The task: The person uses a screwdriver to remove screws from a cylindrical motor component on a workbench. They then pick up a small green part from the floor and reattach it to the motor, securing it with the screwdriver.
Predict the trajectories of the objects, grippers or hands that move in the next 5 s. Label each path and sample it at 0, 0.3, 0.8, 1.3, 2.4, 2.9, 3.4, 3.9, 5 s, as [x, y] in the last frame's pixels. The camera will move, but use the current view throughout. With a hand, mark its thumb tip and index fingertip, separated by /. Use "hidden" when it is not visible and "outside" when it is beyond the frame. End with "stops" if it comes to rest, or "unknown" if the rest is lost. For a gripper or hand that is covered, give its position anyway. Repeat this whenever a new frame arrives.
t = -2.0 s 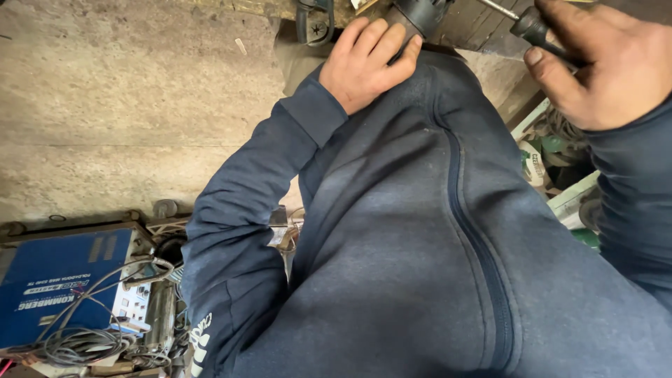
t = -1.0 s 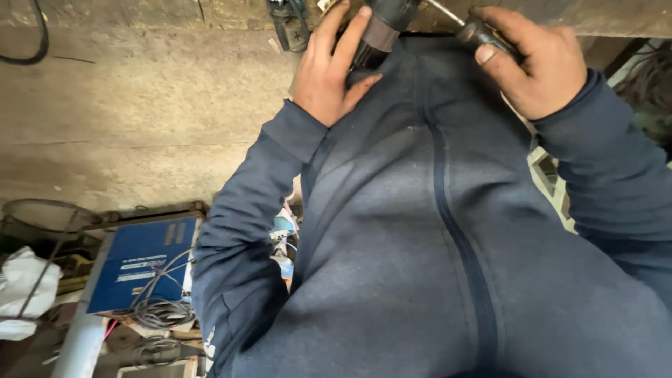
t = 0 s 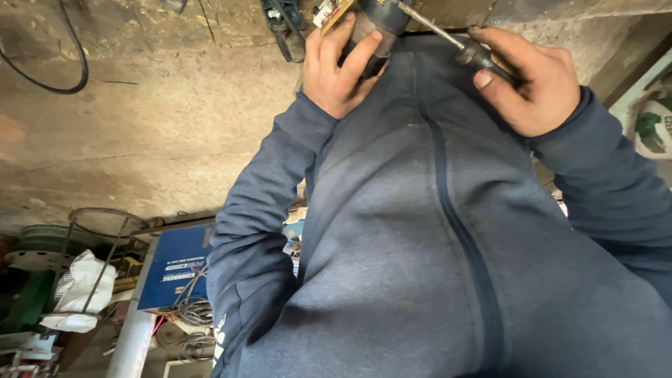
black cylindrical motor with circuit board: [378, 31] [372, 31] [370, 30] [374, 26] [386, 30] [372, 24] [364, 20] [362, 12] [354, 4]
black-handled screwdriver: [468, 51] [466, 52] [461, 52] [482, 5] [431, 5] [432, 49] [420, 43] [411, 42] [405, 39]
left hand: [375, 67]/[376, 35] [368, 67]/[382, 35] [363, 56]/[384, 33] [378, 60]/[379, 23] [395, 43]/[406, 16] [392, 40]/[375, 6] [392, 39]/[364, 5] [386, 36]/outside [382, 36]/outside
right hand: [479, 77]/[481, 35] [478, 78]/[481, 39] [470, 75]/[472, 38] [453, 35]/outside [414, 49]/[403, 12] [440, 71]/[438, 40] [430, 65]/[427, 38] [419, 70]/[415, 30] [417, 75]/[416, 35]

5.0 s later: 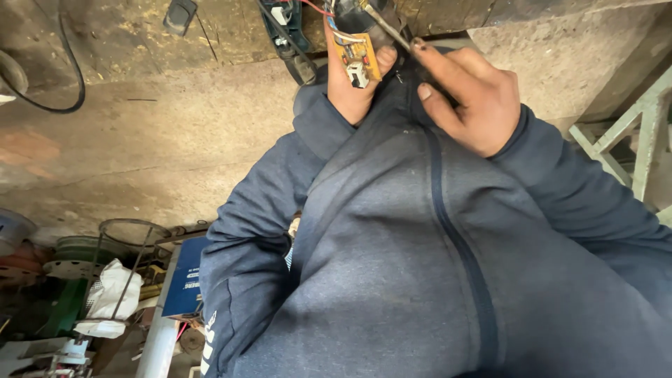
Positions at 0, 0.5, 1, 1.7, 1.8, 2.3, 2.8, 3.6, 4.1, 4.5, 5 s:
left hand: [391, 51]/[354, 3] [395, 47]/[352, 1] [397, 45]/[354, 3] [397, 48]/[355, 3] [397, 50]/[354, 4] [396, 48]/[356, 2] [395, 46]/[359, 6] [399, 48]/[367, 11] [399, 46]/[367, 6] [397, 40]/[369, 7] [400, 51]/[381, 16]
right hand: [426, 89]/[425, 51] [425, 84]/[420, 49] [416, 85]/[412, 46] [424, 91]/[411, 51] [421, 89]/[416, 49] [425, 88]/[419, 47] [423, 87]/[418, 44] [427, 74]/[418, 44] [416, 75]/[418, 41] [415, 72]/[415, 41] [430, 86]/[424, 48]

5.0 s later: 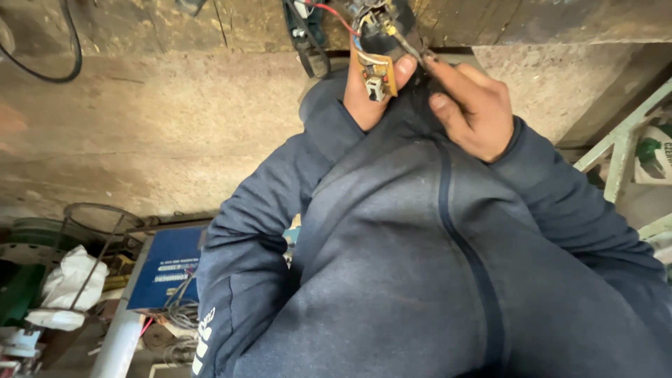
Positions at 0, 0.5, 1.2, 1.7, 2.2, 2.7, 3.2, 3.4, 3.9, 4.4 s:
black cylindrical motor with circuit board: [385, 34] [385, 39] [389, 38] [402, 40] [407, 35] [427, 38] [431, 46] [426, 59] [435, 62] [442, 76]
black-handled screwdriver: [426, 65] [424, 67] [433, 59] [462, 50] [470, 46] [546, 21] [531, 39] [532, 47] [530, 38] [505, 59]
left hand: [407, 63]/[391, 28] [406, 62]/[396, 35] [409, 62]/[392, 24] [423, 77]/[378, 12] [424, 72]/[386, 4] [420, 60]/[441, 31] [400, 30]/[457, 32] [391, 46]/[454, 52] [410, 52]/[455, 53] [423, 67]/[467, 67]
right hand: [433, 99]/[431, 62] [428, 92]/[426, 62] [440, 84]/[437, 49] [468, 70]/[466, 40] [478, 76]/[471, 45] [549, 55]/[560, 12] [537, 71]/[543, 28] [535, 78]/[544, 35] [540, 65]/[538, 33] [513, 75]/[510, 54]

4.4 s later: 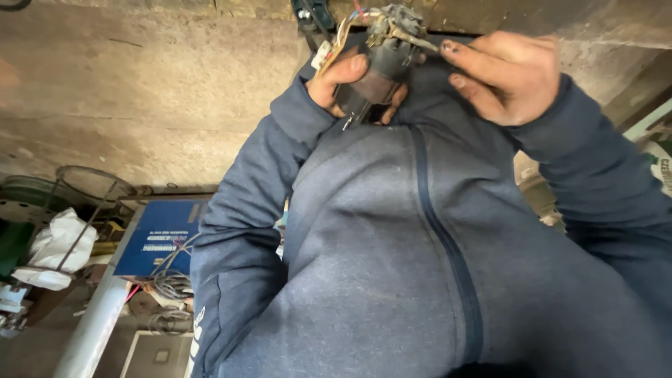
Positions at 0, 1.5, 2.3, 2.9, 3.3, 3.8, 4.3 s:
black cylindrical motor with circuit board: [380, 69] [382, 43] [383, 44] [391, 37] [393, 36] [393, 37] [387, 34]
black-handled screwdriver: [449, 56] [440, 40] outside hidden hidden hidden hidden
small brass brush holder: hidden hidden hidden hidden outside outside [412, 4]
left hand: [355, 58]/[411, 61] [385, 52]/[398, 26] [388, 60]/[394, 16] [397, 58]/outside [397, 60]/outside [399, 60]/outside [394, 56]/outside
right hand: [458, 74]/[451, 52] [438, 71]/[441, 37] outside outside outside outside [408, 26]/outside

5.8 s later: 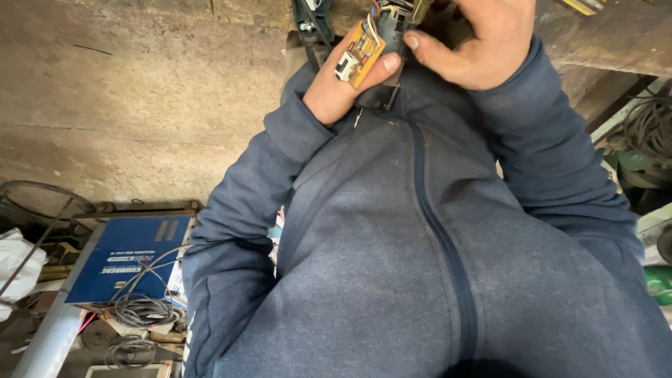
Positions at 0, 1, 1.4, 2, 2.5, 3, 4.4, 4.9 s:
black cylindrical motor with circuit board: [386, 48] [379, 59] [378, 56] [379, 55] [383, 49] [383, 50] [383, 38] outside
left hand: [393, 62]/[396, 29] [385, 74]/[398, 34] [386, 67]/[397, 30] [387, 69]/[394, 12] [393, 62]/[389, 5] [390, 60]/[390, 15] [396, 58]/outside [406, 31]/outside
right hand: [422, 33]/[439, 5] [432, 23]/[407, 16] [416, 48]/[395, 43] [408, 57]/[395, 56] [420, 52]/[408, 50] [413, 57]/[422, 45] outside [416, 45]/outside

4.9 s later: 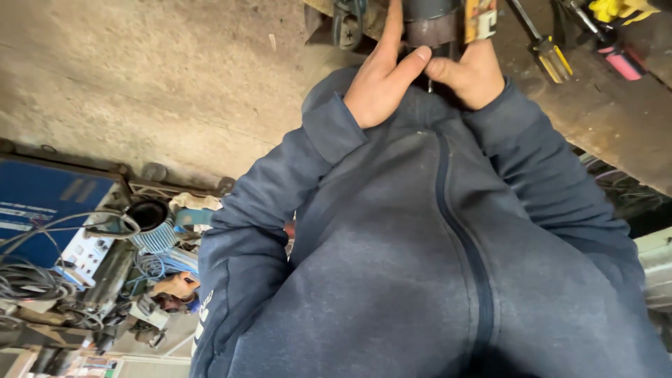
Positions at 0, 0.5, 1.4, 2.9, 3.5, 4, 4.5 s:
black cylindrical motor with circuit board: [432, 23] [438, 31] [426, 38] [431, 45] [440, 28] [436, 33] [436, 33]
small brass brush holder: hidden hidden hidden [417, 29] [422, 9] [377, 30] [365, 41]
left hand: [424, 54]/outside [402, 12]/outside outside/[384, 12] [415, 40]/[406, 23] [417, 29]/[412, 20] [375, 42]/[376, 19] [356, 55]/[375, 24]
right hand: [430, 69]/[426, 23] [446, 61]/[426, 19] [428, 71]/[421, 27] [435, 80]/[421, 22] [444, 64]/[426, 13] [429, 69]/[434, 11] [431, 68]/[435, 5]

